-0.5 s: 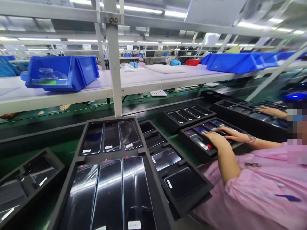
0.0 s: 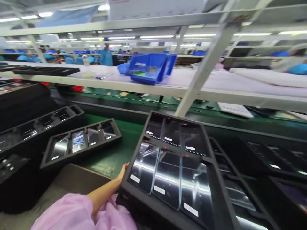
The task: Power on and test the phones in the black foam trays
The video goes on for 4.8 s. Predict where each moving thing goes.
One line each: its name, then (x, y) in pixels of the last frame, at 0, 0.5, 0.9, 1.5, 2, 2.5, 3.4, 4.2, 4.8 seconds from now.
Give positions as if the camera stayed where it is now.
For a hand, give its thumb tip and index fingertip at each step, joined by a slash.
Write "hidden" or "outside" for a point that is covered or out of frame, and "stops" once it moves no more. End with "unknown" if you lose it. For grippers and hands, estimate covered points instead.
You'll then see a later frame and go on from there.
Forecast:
yellow label sheet: hidden (104, 176) (111, 159) (105, 163) (106, 166) stops
ballpoint pen with blue cap: hidden (109, 167) (117, 153) (116, 160) (115, 155) stops

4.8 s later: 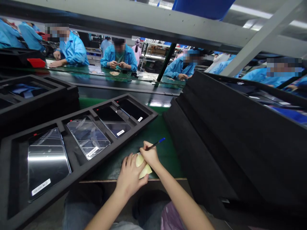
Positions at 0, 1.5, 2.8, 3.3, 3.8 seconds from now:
yellow label sheet: (143, 165) (151, 178) (75, 150) (9, 155) (0, 149)
ballpoint pen with blue cap: (154, 145) (250, 161) (127, 128) (107, 120) (105, 117)
left hand: (148, 175)/(146, 162) (153, 173)/(140, 149) (66, 132)/(74, 137) outside/(9, 149) outside
right hand: (142, 149)/(146, 151) (159, 154)/(166, 156) (121, 113)/(125, 117) (117, 123)/(114, 123) (111, 123)/(115, 120)

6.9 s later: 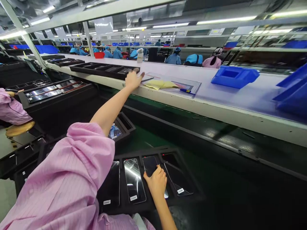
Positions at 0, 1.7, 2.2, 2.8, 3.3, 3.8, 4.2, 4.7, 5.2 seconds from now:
left hand: (141, 75)/(138, 74) (80, 191)/(77, 181) (78, 141)/(72, 136) (79, 142)/(67, 138) stops
right hand: (148, 171)/(157, 167) (168, 163)/(170, 151) (118, 127)/(125, 121) (117, 126)/(124, 118) (117, 126)/(124, 118) stops

